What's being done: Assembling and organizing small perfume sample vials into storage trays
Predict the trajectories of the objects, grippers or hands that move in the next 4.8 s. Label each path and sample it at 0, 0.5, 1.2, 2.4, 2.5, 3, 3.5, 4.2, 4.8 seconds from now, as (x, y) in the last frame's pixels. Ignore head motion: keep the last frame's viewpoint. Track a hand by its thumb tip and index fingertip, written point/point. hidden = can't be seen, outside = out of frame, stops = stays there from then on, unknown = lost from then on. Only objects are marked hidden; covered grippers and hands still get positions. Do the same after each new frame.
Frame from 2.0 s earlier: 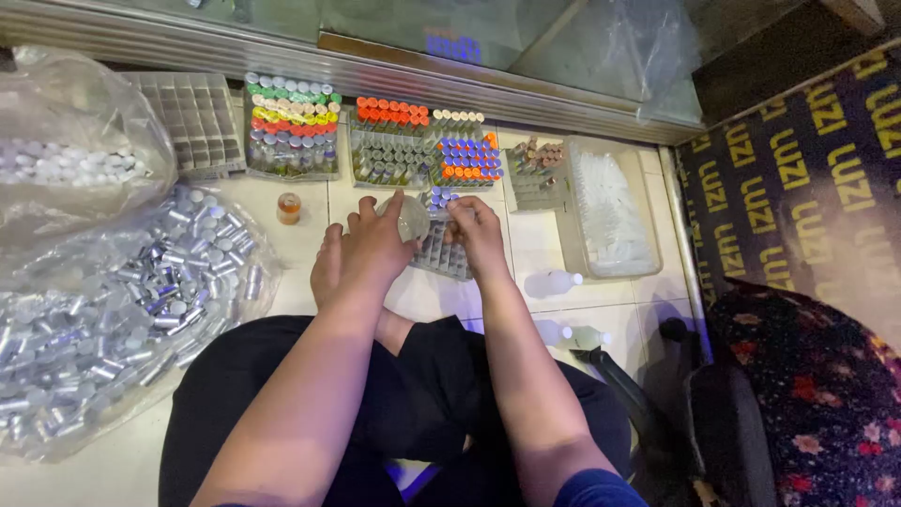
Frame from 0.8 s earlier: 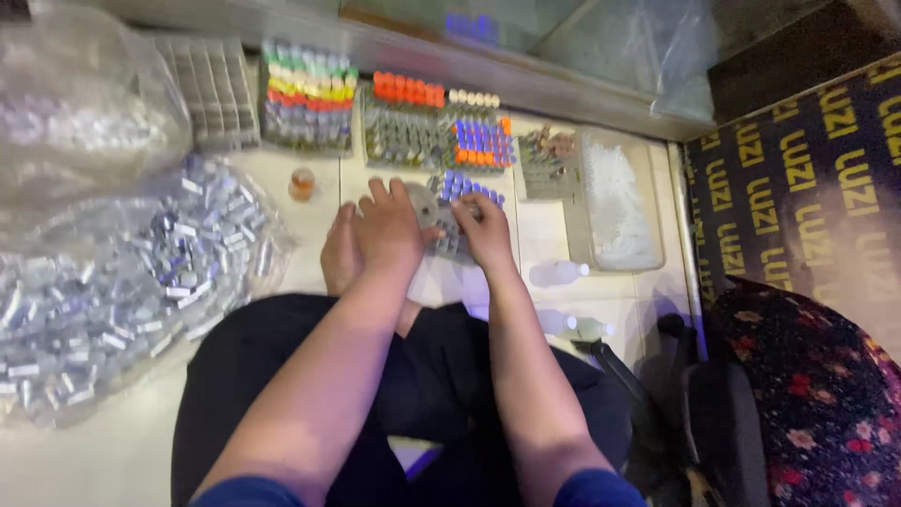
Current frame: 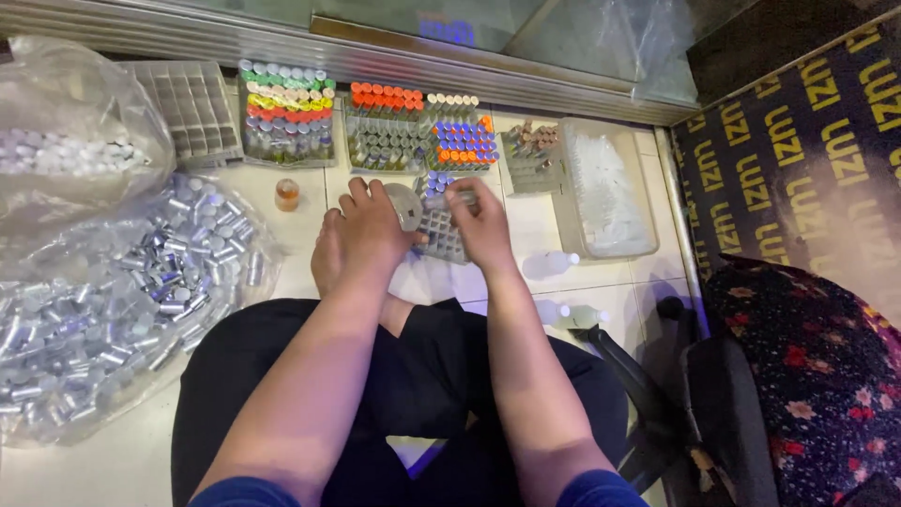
small clear glass vial: (445, 200) hidden hidden (498, 221) (529, 217) (502, 205) (515, 212) (535, 222) (516, 232)
left hand: (421, 241)/(378, 194) (361, 165)/(457, 163) (350, 165)/(445, 156) (332, 153)/(430, 132) (335, 157)/(443, 146) (353, 158)/(459, 156) (355, 167)/(460, 164) (353, 153)/(451, 150) (342, 158)/(441, 143)
right hand: (449, 196)/(447, 189) (412, 225)/(421, 215) (460, 237)/(464, 204) (489, 213)/(492, 201) (509, 205)/(521, 194) (472, 223)/(476, 210) (424, 249)/(427, 232) (544, 225)/(544, 208) (508, 234)/(513, 227)

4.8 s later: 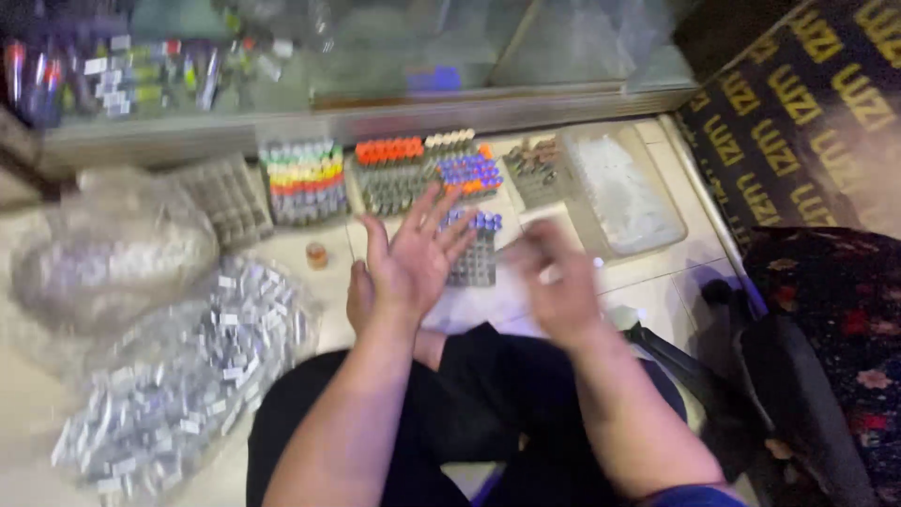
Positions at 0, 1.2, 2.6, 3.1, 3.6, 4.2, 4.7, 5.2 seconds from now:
small clear glass vial: (518, 251) hidden (601, 310) (677, 249) (606, 216) (593, 222) hidden hidden
left hand: (355, 214)/(437, 184) (380, 211)/(454, 198) (394, 212)/(414, 213) (370, 214)/(389, 249) (390, 206)/(409, 224) (401, 201)/(429, 219) (411, 224)/(428, 226) (413, 228)/(423, 246)
right hand: (510, 254)/(515, 246) (482, 264)/(482, 246) (585, 313)/(599, 302) (662, 247)/(672, 248) (606, 217)/(606, 214) (595, 211)/(586, 217) (619, 215)/(608, 208) (617, 192)/(612, 217)

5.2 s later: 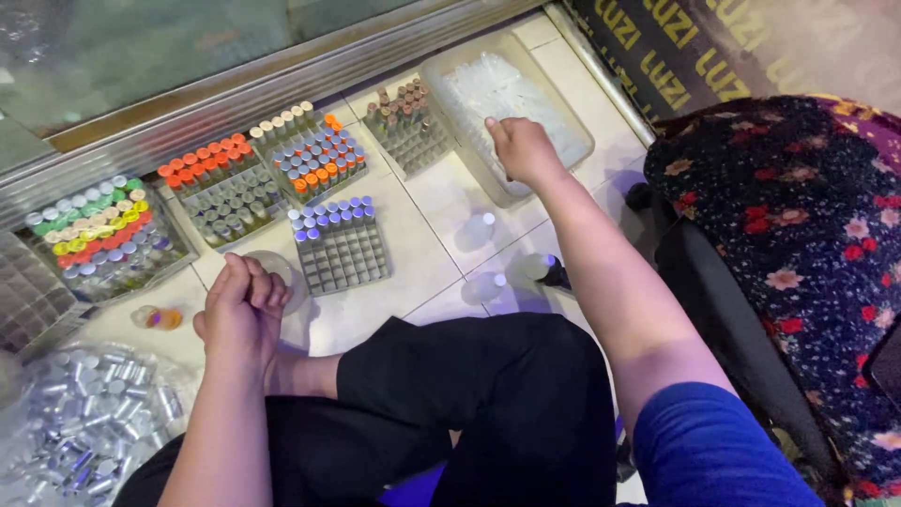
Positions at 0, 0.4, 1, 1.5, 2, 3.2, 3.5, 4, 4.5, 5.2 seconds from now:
small clear glass vial: (315, 239) (315, 239) (304, 235) (314, 256) (360, 291) (323, 320) (314, 293) (277, 309) (161, 431) outside
silver vial cap: (314, 234) (314, 234) (338, 232) (360, 230) hidden (350, 286) (385, 235) (393, 251) (365, 283) (141, 416)
white plastic vial plug: hidden hidden hidden hidden hidden hidden (308, 272) (276, 288) (154, 408) outside
left hand: (237, 256)/(258, 272) (247, 259)/(254, 245) (229, 252)/(237, 248) (321, 273)/(299, 245) (371, 281)/(380, 274) (329, 293)/(351, 300) (307, 289)/(327, 282) (272, 300)/(282, 288) (157, 432)/(166, 403) outside
right hand: (488, 123)/(494, 153) (408, 166)/(401, 165) (309, 246)/(309, 230) (345, 253)/(344, 228) (358, 283)/(362, 274) (341, 303)/(332, 309) (387, 242)/(387, 231) (373, 240)/(374, 256) (350, 284)/(334, 307) (75, 448)/(90, 425)

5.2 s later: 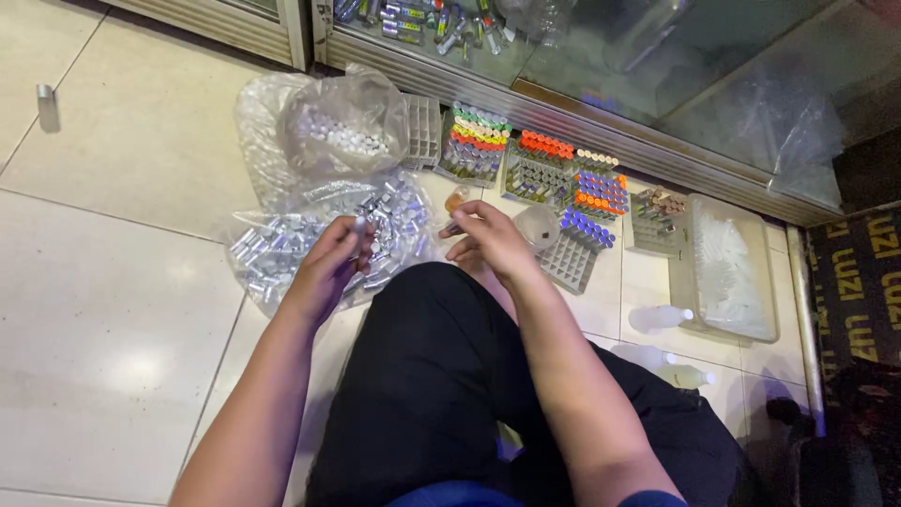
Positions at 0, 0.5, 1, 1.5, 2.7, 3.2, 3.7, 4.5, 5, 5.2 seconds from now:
small clear glass vial: (358, 235) (334, 231) (326, 238) (329, 237) (334, 248) hidden hidden (562, 209) (555, 184) (550, 181)
silver vial cap: (448, 232) (408, 216) (397, 214) hidden hidden hidden hidden hidden hidden hidden
white plastic vial plug: (359, 223) (336, 220) (327, 226) (326, 224) (334, 236) (543, 233) hidden hidden hidden hidden
left hand: (355, 234)/(370, 229) (329, 233)/(346, 230) (322, 235)/(337, 232) (322, 236)/(341, 231) (332, 250)/(349, 240) (526, 241)/(535, 240) (600, 259)/(603, 259) (575, 220)/(568, 224) (569, 202)/(566, 197) (561, 197)/(558, 190)
right hand: (455, 215)/(452, 212) (409, 200)/(405, 208) (402, 224)/(396, 207) (403, 223)/(394, 203) (410, 215)/(400, 195) (523, 228)/(536, 231) (612, 217)/(618, 250) (616, 184)/(618, 218) (565, 247)/(557, 248) (527, 235)/(524, 229)

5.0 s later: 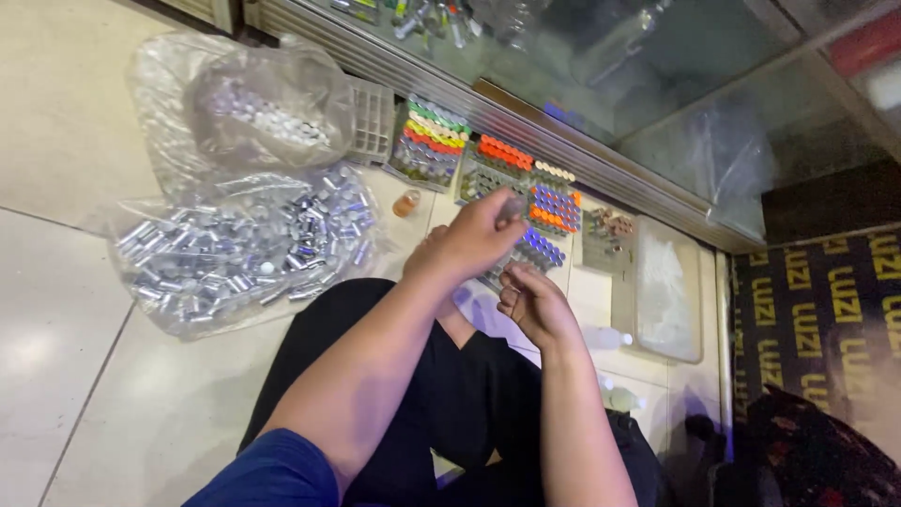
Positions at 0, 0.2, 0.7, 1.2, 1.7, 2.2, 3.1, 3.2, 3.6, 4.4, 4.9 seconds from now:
small clear glass vial: (510, 210) (505, 205) (493, 179) (473, 159) (530, 231) (547, 257) (511, 247) (508, 245) (500, 239) (517, 234) (522, 233)
left hand: (523, 231)/(521, 224) (515, 225)/(512, 217) (495, 193)/(501, 183) (475, 173)/(480, 153) (537, 225)/(531, 220) (538, 249)/(523, 240) (482, 226)/(493, 217) (484, 225)/(495, 218) (492, 229)/(502, 214) (486, 207)/(496, 215) (485, 199)/(488, 207)
right hand: (514, 270)/(506, 271) (476, 253)/(474, 246) (353, 138)/(361, 172) (383, 119)/(386, 146) (540, 249)/(547, 226) (536, 263)/(546, 247) (509, 253)/(508, 239) (507, 253)/(506, 239) (504, 252)/(501, 239) (513, 238)/(516, 230) (520, 239)/(525, 235)

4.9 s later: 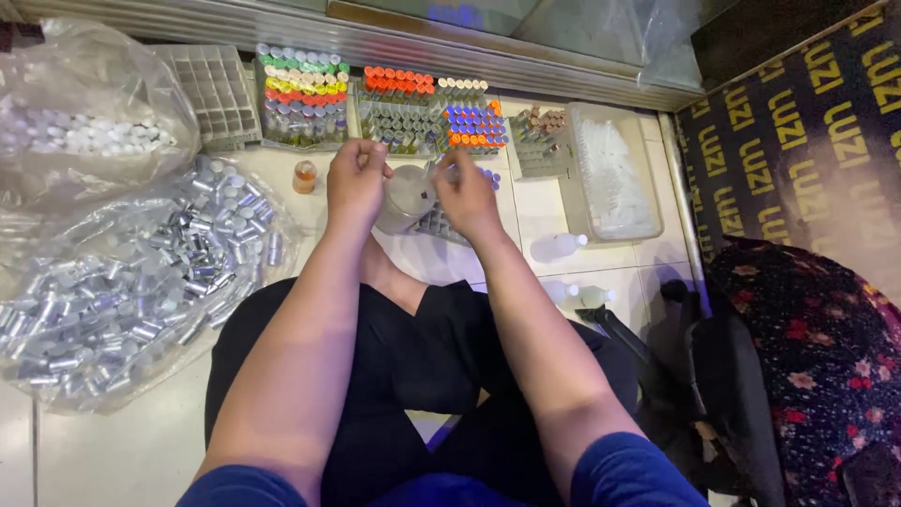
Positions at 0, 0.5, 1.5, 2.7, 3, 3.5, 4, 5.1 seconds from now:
small clear glass vial: (434, 172) (423, 187) (453, 169) (569, 231) (559, 216) (539, 224) (519, 231) hidden
left hand: (377, 148)/(386, 155) (370, 138)/(387, 155) (352, 129)/(391, 154) (376, 170)/(475, 167) (365, 170)/(469, 159) (378, 172)/(477, 171) (383, 173)/(489, 173) (369, 173)/(472, 160)
right hand: (433, 179)/(438, 172) (419, 188)/(425, 180) (444, 180)/(451, 168) (536, 227)/(535, 212) (543, 217)/(534, 208) (455, 227)/(455, 223) (516, 230)/(521, 219) (470, 254)/(477, 245)

